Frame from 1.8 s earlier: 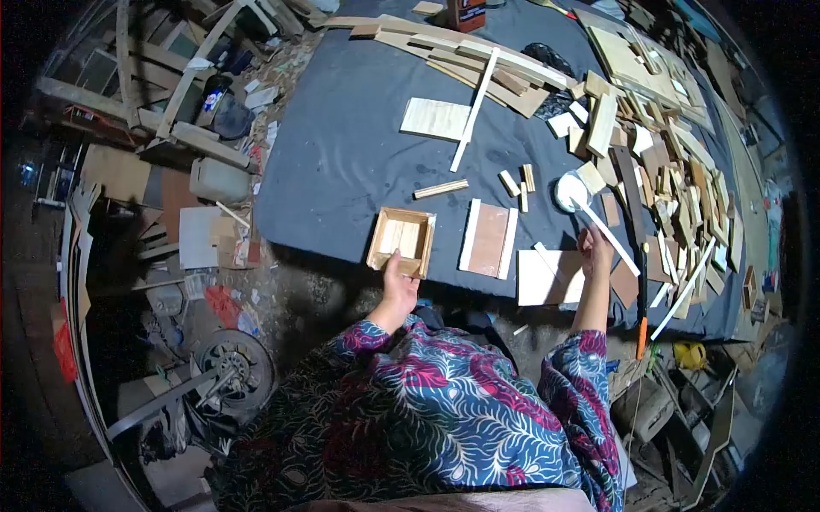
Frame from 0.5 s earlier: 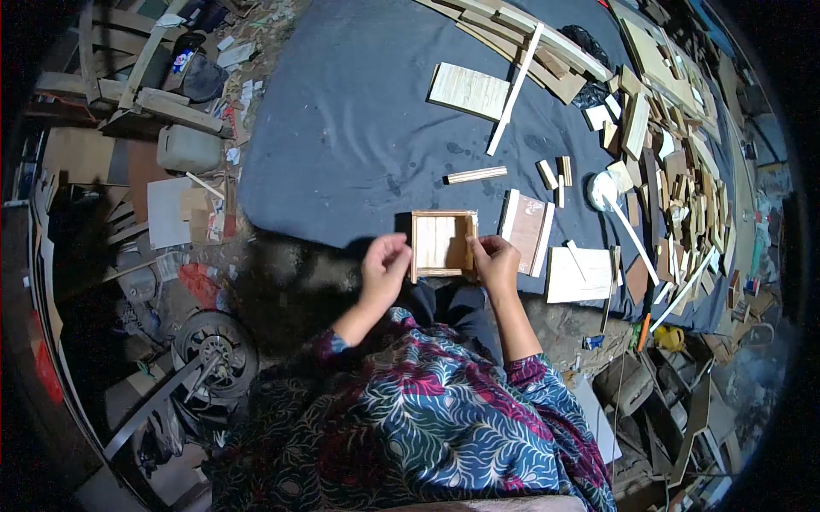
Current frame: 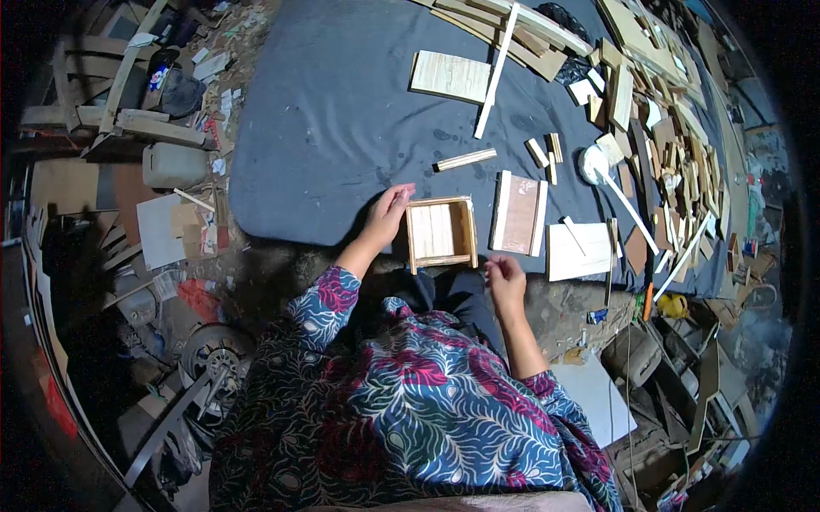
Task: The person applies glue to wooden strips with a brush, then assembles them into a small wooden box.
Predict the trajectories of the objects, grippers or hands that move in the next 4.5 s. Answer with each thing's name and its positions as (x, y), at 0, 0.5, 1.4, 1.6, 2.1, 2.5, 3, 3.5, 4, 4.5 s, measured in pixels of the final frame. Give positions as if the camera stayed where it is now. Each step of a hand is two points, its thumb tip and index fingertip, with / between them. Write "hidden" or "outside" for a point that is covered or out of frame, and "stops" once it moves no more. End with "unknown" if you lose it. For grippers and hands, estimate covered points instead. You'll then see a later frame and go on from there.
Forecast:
small open wooden box: (441, 233) (439, 233) (450, 217) stops
long flat wooden glue applicator stick: (630, 211) (630, 211) (630, 211) (630, 211) (630, 211) (630, 211) (630, 211) (630, 211) (630, 211) (614, 190)
left hand: (406, 192)/(411, 188) (393, 230)/(398, 233) (426, 251)/(427, 248) (428, 253)/(428, 248) (430, 253)/(423, 245) (428, 254)/(427, 247) (431, 254)/(430, 247) (435, 250)/(430, 247) (437, 248)/(439, 250) (433, 249)/(430, 247)
right hand: (491, 261)/(490, 260) (465, 276)/(464, 263) (466, 261)/(457, 241) (468, 264)/(458, 248) (488, 256)/(486, 257) (478, 244)/(476, 248) (481, 259)/(484, 265) (500, 255)/(505, 252) (582, 261)/(587, 260) (621, 225)/(628, 216)

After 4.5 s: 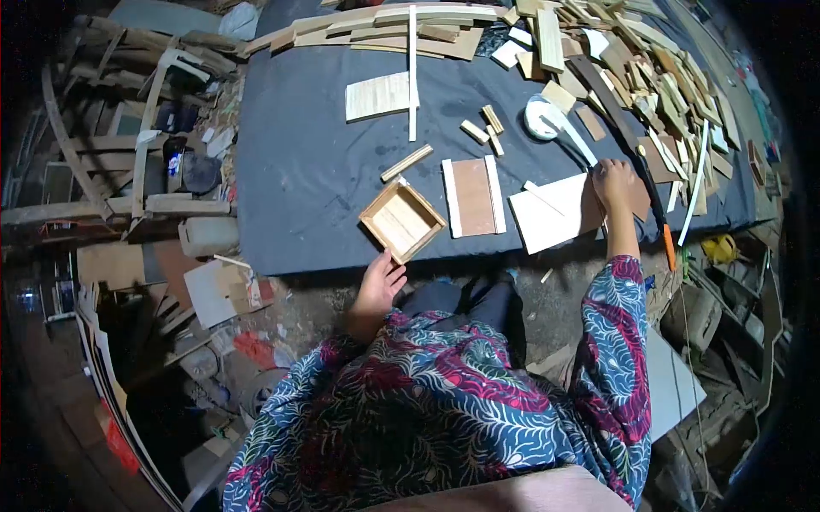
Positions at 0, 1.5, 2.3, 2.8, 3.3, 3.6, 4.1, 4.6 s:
long flat wooden glue applicator stick: (573, 136) (576, 110) (560, 201) (475, 271) (454, 272) (441, 256) (424, 245) (425, 252)
left hand: (384, 250)/(393, 251) (428, 240)/(424, 235) (424, 240)/(421, 234) (420, 236)/(418, 231) stops
right hand: (597, 170)/(602, 157) (587, 110)/(587, 105) (596, 213)/(589, 206) (491, 277)/(489, 271) (470, 278)/(462, 270) (456, 265)/(447, 247) (442, 253)/(434, 237) (446, 260)/(438, 242)

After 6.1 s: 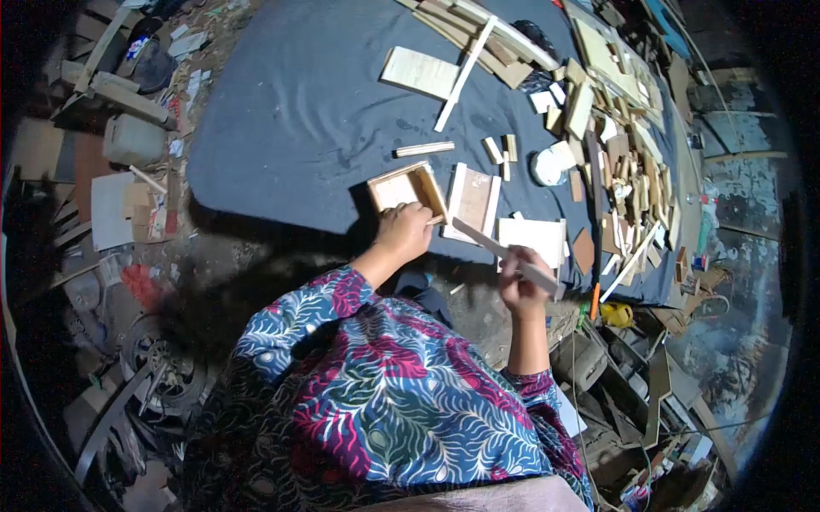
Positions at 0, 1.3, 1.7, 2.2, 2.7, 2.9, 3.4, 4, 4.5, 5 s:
long flat wooden glue applicator stick: (505, 255) (487, 270) (464, 273) (466, 271) (462, 275) (462, 275) (507, 271) (471, 264) (494, 264) (507, 269)
right hand: (508, 257)/(515, 247) (497, 281)/(497, 275) (471, 284)/(471, 273) (471, 277)/(473, 269) (464, 282)/(467, 271) (462, 282)/(465, 275) (531, 282)/(531, 276) (477, 263)/(479, 272) (507, 263)/(502, 270) (526, 269)/(519, 278)

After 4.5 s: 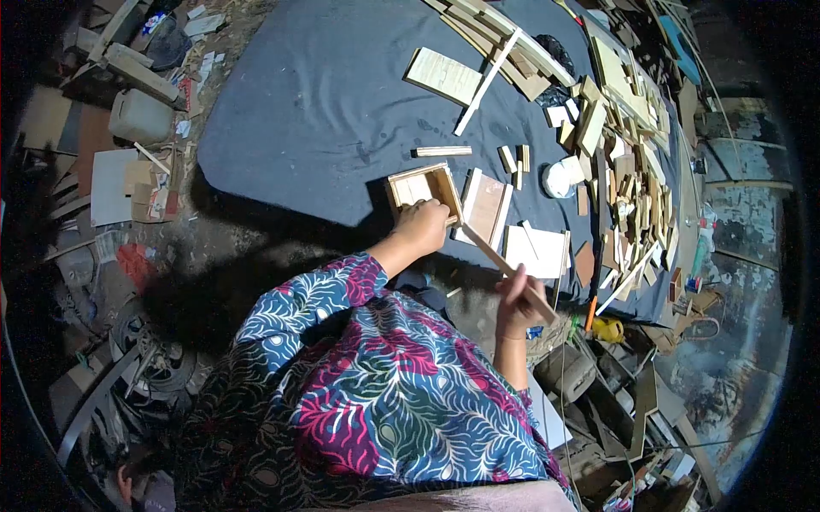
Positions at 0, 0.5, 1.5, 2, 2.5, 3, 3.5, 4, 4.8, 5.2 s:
long flat wooden glue applicator stick: (506, 269) (519, 275) (516, 261) (517, 260) (521, 264) (574, 263) (589, 200) (604, 203) (520, 259) (489, 277)
left hand: (442, 221)/(438, 221) (447, 229)/(443, 227) (448, 231)/(448, 227) (448, 229)/(448, 226) (454, 227)/(453, 224) (397, 213)/(383, 193) (393, 227)/(380, 220) (409, 224)/(386, 220) (413, 233)/(385, 222) (412, 233)/(388, 222)
right hand: (519, 269)/(513, 275) (537, 275)/(529, 284) (536, 255)/(524, 265) (536, 253)/(525, 263) (539, 260)/(530, 267) (604, 286)/(593, 272) (596, 201)/(591, 198) (620, 225)/(611, 223) (555, 267)/(545, 265) (511, 272)/(503, 274)

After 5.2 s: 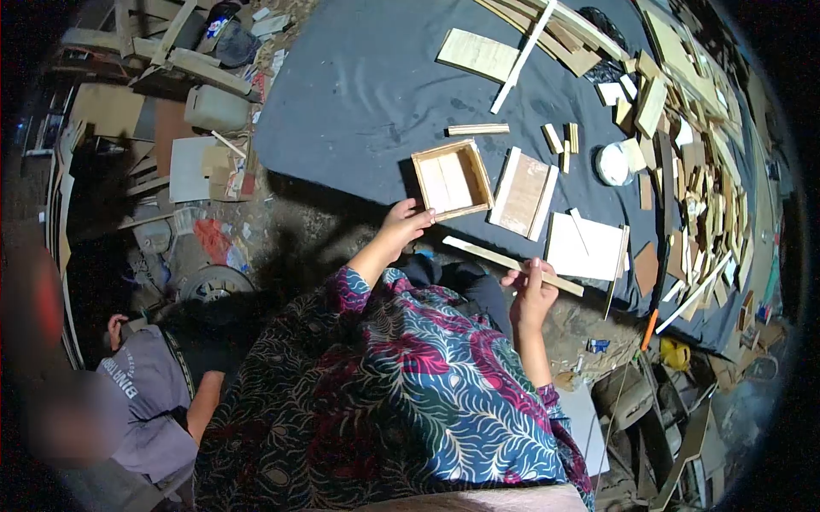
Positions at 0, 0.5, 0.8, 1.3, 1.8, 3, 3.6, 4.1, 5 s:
long flat wooden glue applicator stick: (512, 264) (490, 243) (490, 242) (492, 247) (486, 245) (471, 250) (476, 255) (473, 252) (535, 232)
right hand: (538, 261)/(530, 262) (531, 242)/(519, 251) (529, 240)/(517, 249) (507, 243)/(502, 248) (505, 240)/(500, 248) (474, 244)/(474, 254) (479, 245)/(480, 259) (478, 239)/(481, 253) (535, 219)/(531, 228)

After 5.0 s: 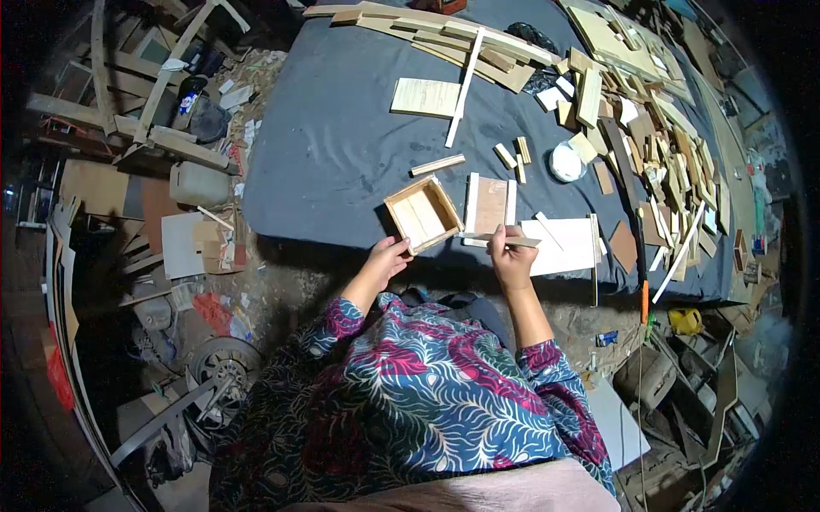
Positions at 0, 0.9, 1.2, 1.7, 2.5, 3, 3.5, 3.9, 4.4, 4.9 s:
long flat wooden glue applicator stick: (498, 238) (501, 224) (516, 221) (515, 224) (605, 184) (594, 200) stops
right hand: (498, 228)/(496, 237) (499, 211)/(502, 218) (517, 206)/(516, 217) (513, 214)/(514, 223) (609, 179)/(604, 182) (571, 210)/(577, 204) (463, 223)/(461, 222) (457, 219)/(457, 222) (456, 210)/(460, 210) (454, 207)/(458, 209)

